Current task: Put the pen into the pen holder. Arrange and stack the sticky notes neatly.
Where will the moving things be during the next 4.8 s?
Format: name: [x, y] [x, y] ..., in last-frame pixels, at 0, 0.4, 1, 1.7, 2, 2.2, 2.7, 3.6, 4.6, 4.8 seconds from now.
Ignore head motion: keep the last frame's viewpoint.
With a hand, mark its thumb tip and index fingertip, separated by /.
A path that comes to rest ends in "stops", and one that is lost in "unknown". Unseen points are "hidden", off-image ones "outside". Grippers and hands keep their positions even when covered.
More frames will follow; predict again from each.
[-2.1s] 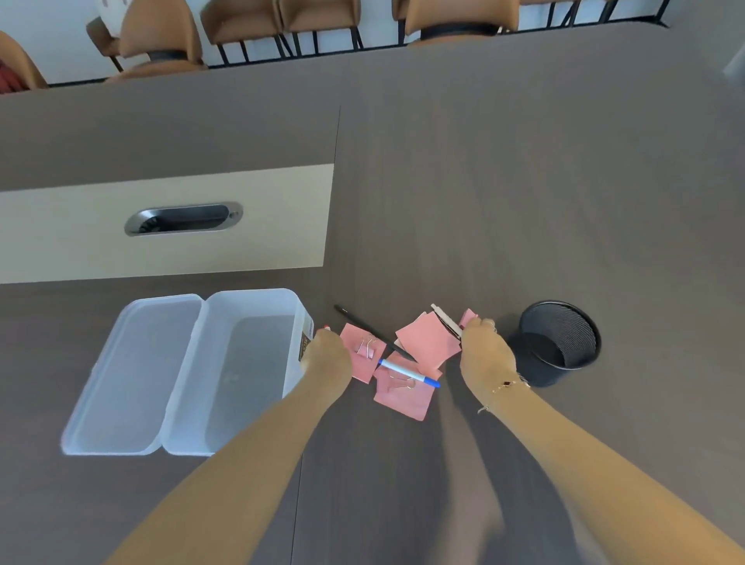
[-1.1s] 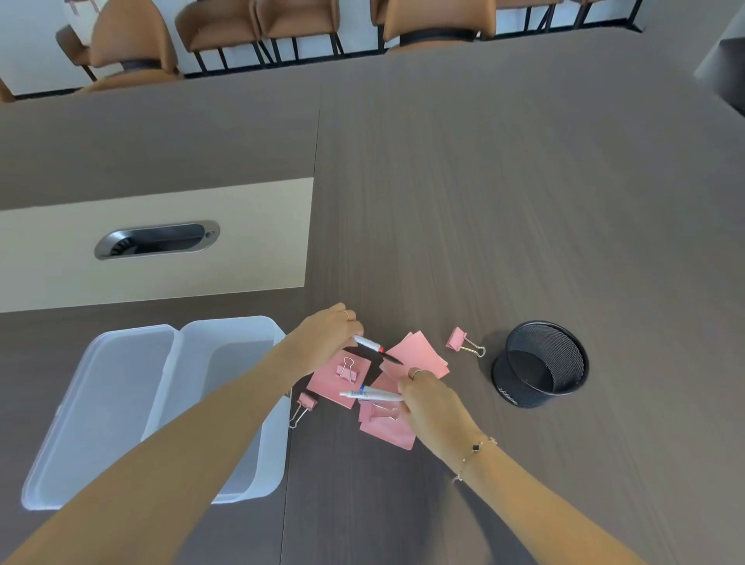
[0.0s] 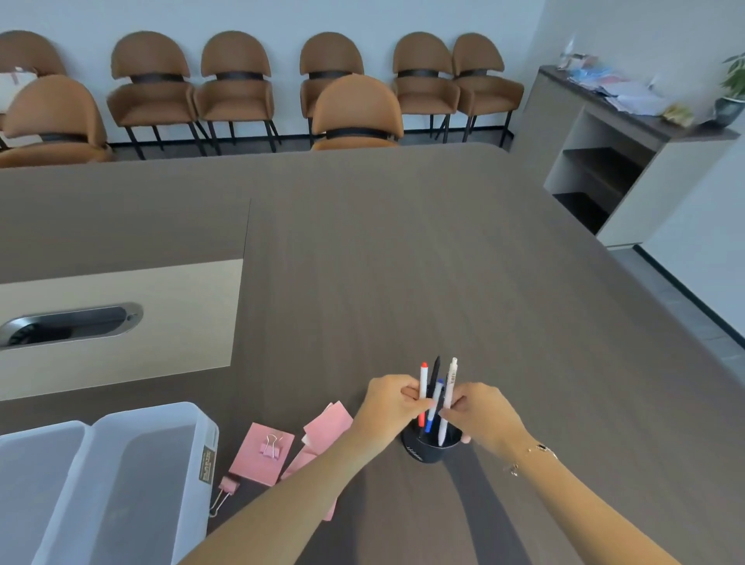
white marker with red cap: [423, 393] [436, 439] stops
white marker with blue cap: [434, 405] [425, 420] stops
pink sticky notes: [328, 426] [328, 426] [326, 426] [335, 423] [339, 446] [339, 443] [321, 479] [336, 441] [334, 447] [329, 446]
pink sticky note pad: [262, 454] [262, 454] [269, 452] [270, 450] [260, 432] [250, 422] [235, 430] hidden hidden hidden
pink sticky note pad: [310, 478] [310, 478] [310, 478] [310, 478] [310, 478] [310, 478] [308, 515] hidden hidden hidden
left hand: [429, 402]/[426, 395] [382, 377]/[384, 377] [256, 443]/[242, 432] [260, 442]/[249, 432] [254, 427]/[248, 427] [244, 414]/[242, 418] [233, 422]/[232, 421] [296, 447]/[308, 446] [322, 455]/[327, 442] [315, 449]/[323, 439]
right hand: [446, 411]/[447, 420] [446, 405]/[446, 418] [336, 436]/[351, 412] [339, 436]/[340, 434] [339, 462]/[343, 457] [338, 457]/[336, 455] [326, 497]/[339, 467] [339, 454]/[343, 426] [352, 455]/[350, 426] [350, 449]/[348, 423]

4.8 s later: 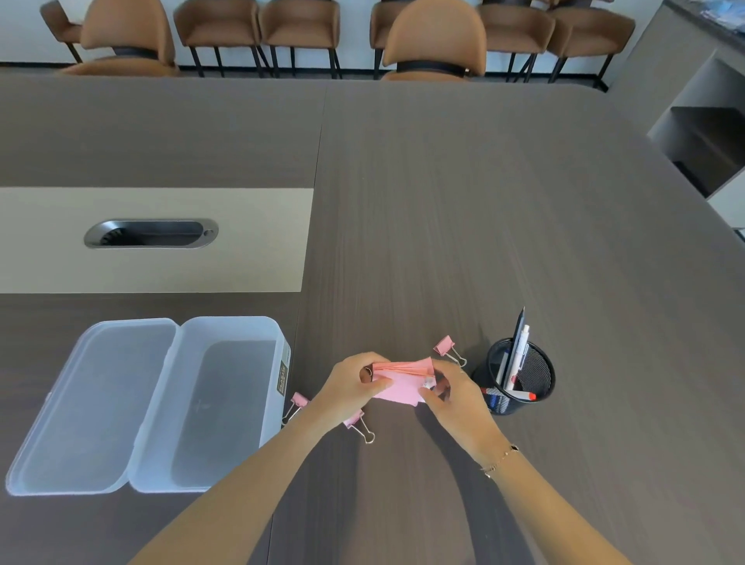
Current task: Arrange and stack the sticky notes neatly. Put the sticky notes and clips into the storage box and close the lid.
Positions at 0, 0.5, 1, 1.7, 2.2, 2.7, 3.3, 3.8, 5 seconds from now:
pink sticky notes: [403, 381] [401, 382] [399, 375] [234, 370] [255, 368] stops
pink binder clip: [298, 402] [298, 402] [298, 402] [298, 402] [298, 402] hidden hidden hidden [229, 446]
pink binder clip: [354, 378] [354, 378] [354, 378] [354, 378] [354, 378] [354, 378] [354, 378] [357, 372] [224, 428]
pink binder clip: [356, 422] [356, 422] [356, 422] [356, 422] [356, 422] [356, 422] [356, 422] [355, 415] [277, 366]
pink binder clip: [447, 347] [447, 347] [447, 347] [447, 347] [447, 347] [439, 347] [403, 384] hidden [277, 357]
left hand: [388, 382]/[397, 373] [392, 386]/[397, 377] [384, 379]/[384, 378] [227, 364]/[223, 376] [230, 344]/[228, 341] [316, 394]/[327, 357] [333, 349]/[334, 353] [369, 377]/[367, 372] [243, 437]/[246, 430]
right hand: [423, 388]/[422, 363] [422, 388]/[418, 372] [417, 385]/[412, 377] [373, 363]/[355, 359] [398, 380]/[382, 373] [434, 364]/[439, 335] [393, 394]/[398, 385] [342, 416]/[347, 400] [262, 373]/[254, 350]

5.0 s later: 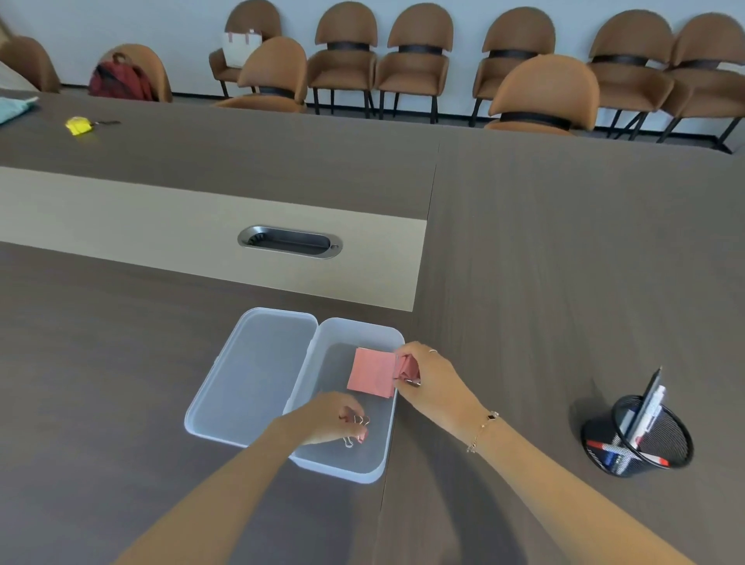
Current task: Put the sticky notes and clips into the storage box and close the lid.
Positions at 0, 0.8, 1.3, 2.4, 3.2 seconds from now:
pink binder clip: [355, 436] [323, 448] [323, 448] hidden hidden
pink binder clip: [353, 418] [338, 434] [338, 434] hidden hidden
pink binder clip: [407, 373] [383, 409] [368, 431] hidden hidden
pink binder clip: [410, 365] [382, 395] [366, 413] hidden hidden
left hand: [365, 431]/[364, 426] [252, 336]/[254, 309] [220, 347]/[222, 354] [374, 381]/[336, 318] [377, 386]/[336, 319]
right hand: [397, 376]/[391, 355] [351, 432]/[339, 414] [390, 385]/[392, 369] [402, 389]/[390, 387] [399, 393]/[388, 396]

